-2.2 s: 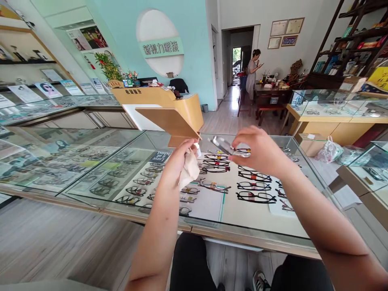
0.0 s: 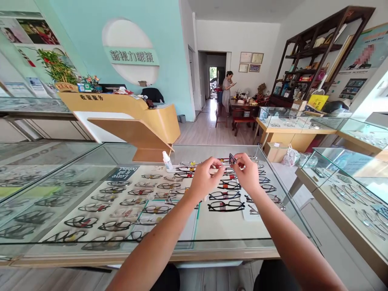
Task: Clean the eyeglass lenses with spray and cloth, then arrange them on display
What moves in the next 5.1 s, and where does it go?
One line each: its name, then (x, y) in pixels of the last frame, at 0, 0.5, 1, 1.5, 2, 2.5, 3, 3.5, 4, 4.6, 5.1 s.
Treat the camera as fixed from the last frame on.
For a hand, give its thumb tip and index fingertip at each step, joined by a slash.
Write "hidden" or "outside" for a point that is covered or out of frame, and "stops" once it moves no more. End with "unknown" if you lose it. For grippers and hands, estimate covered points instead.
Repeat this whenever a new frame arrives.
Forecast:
black-framed eyeglasses with red tag: (233, 161) (219, 165) (222, 167) (229, 166) (231, 158) (224, 165) (234, 159) (249, 151) (257, 148) (256, 149) (250, 151)
beige cleaning cloth: hidden (206, 189) (207, 189) (202, 184) (203, 167) (210, 172) (207, 174) (204, 176) (176, 168) (176, 167) (200, 184)
small white spray bottle: (167, 161) (167, 161) (167, 161) (167, 161) (167, 161) (167, 161) (167, 161) (167, 161) (167, 158) (162, 158) (203, 157)
left hand: (225, 167)/(221, 168) (221, 167)/(218, 168) (224, 169)/(220, 169) (214, 161)/(212, 163) (212, 161)/(211, 158) (218, 168)/(217, 150) (225, 176)/(229, 169) (206, 156)/(197, 146) (172, 149)/(167, 154) (173, 150)/(170, 154) (208, 156)/(211, 158)
right hand: (234, 164)/(233, 161) (229, 174)/(219, 167) (226, 167)/(225, 169) (231, 166)/(232, 166) (235, 161)/(236, 163) (228, 166)/(230, 168) (237, 158)/(238, 162) (251, 150)/(248, 153) (259, 149)/(258, 151) (259, 152)/(257, 152) (253, 153)/(253, 152)

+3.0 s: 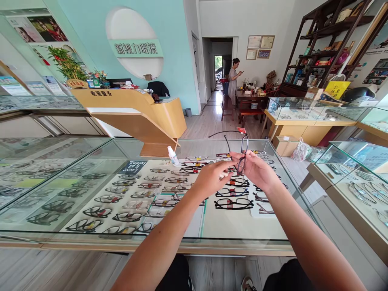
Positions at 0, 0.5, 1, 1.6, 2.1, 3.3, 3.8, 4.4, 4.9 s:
black-framed eyeglasses with red tag: (242, 154) (260, 146) (269, 143) (268, 144) (261, 146) (248, 151) (240, 155) (246, 154) (245, 153)
beige cleaning cloth: (213, 170) (210, 173) (182, 162) (182, 162) (206, 181) (223, 178) (208, 166) (195, 156) (175, 152)
small white spray bottle: (173, 156) (173, 156) (172, 153) (167, 153) (208, 152) (217, 164) (220, 169) (182, 142) (170, 148)
left hand: (232, 173)/(236, 165) (212, 151)/(202, 141) (177, 143)/(172, 148) (178, 145)/(175, 149) (214, 151)/(217, 154) (210, 147)/(223, 168) (232, 165)/(224, 173) (190, 142)/(188, 146) (178, 148)/(175, 153)
right hand: (246, 154)/(247, 159) (262, 146)/(259, 149) (272, 144)/(270, 146) (272, 148)/(270, 147) (265, 149)/(264, 147) (249, 154)/(250, 157) (240, 159)/(243, 161) (247, 155)/(248, 158) (248, 154)/(249, 157)

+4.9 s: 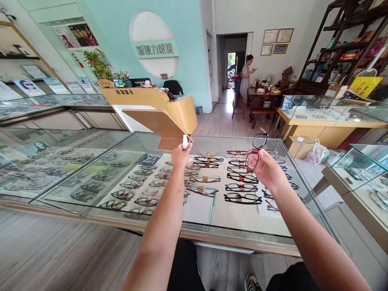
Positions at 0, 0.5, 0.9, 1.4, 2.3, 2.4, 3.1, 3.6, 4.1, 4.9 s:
black-framed eyeglasses with red tag: (256, 150) (256, 150) (260, 148) (257, 149) (251, 152) (251, 152) (250, 152) (252, 152) (254, 152) (244, 155)
beige cleaning cloth: (189, 146) (180, 144) (171, 142) (228, 163) (241, 178) (241, 178) (242, 181) (242, 180) (238, 173) (230, 171)
small white spray bottle: (185, 142) (186, 148) stops
left hand: (191, 142)/(188, 147) (193, 151)/(188, 154) (177, 136)/(172, 135) (228, 158)/(226, 148) (242, 159)/(240, 163) (242, 158)/(240, 163) (247, 166)/(245, 166) (249, 172)/(244, 160) (238, 161)/(236, 156) (234, 152)/(234, 156)
right hand: (259, 151)/(260, 154) (259, 151)/(260, 154) (263, 149)/(263, 152) (260, 151)/(261, 154) (255, 153)/(255, 155) (254, 153)/(254, 155) (251, 154)/(251, 158) (253, 153)/(253, 157) (255, 151)/(255, 155) (245, 162)/(246, 164)

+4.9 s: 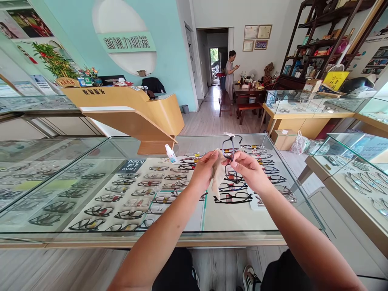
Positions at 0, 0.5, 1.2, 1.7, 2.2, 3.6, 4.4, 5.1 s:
black-framed eyeglasses with red tag: (230, 154) (236, 154) (238, 152) (242, 152) (242, 151) (236, 152) (235, 151) (234, 154)
beige cleaning cloth: (218, 173) (223, 172) (227, 173) (233, 168) (232, 176) (233, 171) (233, 169) (226, 171)
left hand: (220, 152)/(220, 156) (224, 154)/(222, 158) (228, 157)/(226, 160) (234, 165)/(238, 166) (239, 167)/(232, 172) (241, 172)/(239, 159) (240, 171)/(234, 174) (230, 160)/(232, 165)
right hand: (231, 163)/(232, 164) (236, 156)/(237, 158) (237, 153)/(238, 158) (239, 154)/(240, 157) (240, 154)/(241, 158) (238, 154)/(238, 159) (238, 155)/(238, 160) (234, 159)/(236, 164)

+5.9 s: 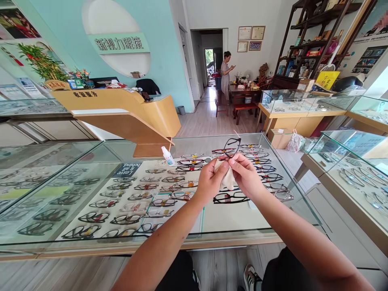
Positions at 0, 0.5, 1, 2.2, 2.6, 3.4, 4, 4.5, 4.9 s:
black-framed eyeglasses with red tag: (229, 154) (231, 152) (230, 154) (243, 145) (246, 143) (242, 121) (210, 93) (214, 93) (218, 91)
beige cleaning cloth: (226, 174) (231, 170) (225, 176) (215, 164) (207, 162) (201, 134) (164, 119) (169, 119) (173, 119)
left hand: (228, 162)/(229, 164) (236, 172)/(235, 164) (226, 162)/(226, 169) (209, 150)/(216, 156) (216, 154)/(211, 168) (238, 137)/(216, 101) (201, 109)/(165, 75) (203, 108)/(172, 77) (202, 106)/(176, 86)
right hand: (230, 159)/(233, 164) (235, 154)/(234, 159) (230, 160)/(229, 165) (246, 147)/(245, 151) (252, 139)/(248, 148) (248, 121)/(245, 131) (249, 112)/(255, 77) (251, 111)/(258, 74) (252, 109)/(263, 73)

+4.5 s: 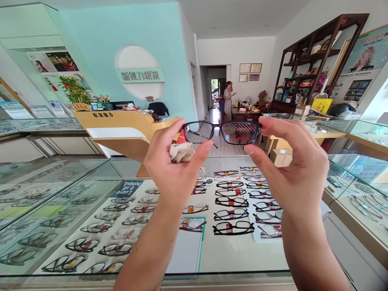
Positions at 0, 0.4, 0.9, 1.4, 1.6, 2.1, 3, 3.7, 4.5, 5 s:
beige cleaning cloth: (182, 153) (184, 150) (190, 148) (184, 153) (184, 154) (184, 155) (191, 149) (190, 151) (189, 153) (188, 150)
left hand: (210, 143)/(188, 120) (209, 140)/(189, 123) (213, 137)/(195, 126) (213, 142)/(184, 123) (213, 143)/(181, 122) (213, 143)/(182, 122) (214, 139)/(190, 116) (216, 142)/(183, 123) (215, 142)/(181, 122) (211, 141)/(179, 119)
right hand: (252, 147)/(256, 122) (253, 146)/(260, 121) (251, 144)/(259, 122) (248, 143)/(251, 121) (247, 143)/(250, 121) (249, 145)/(252, 121) (244, 149)/(250, 120) (244, 146)/(248, 123) (245, 145)/(246, 121) (243, 145)/(250, 116)

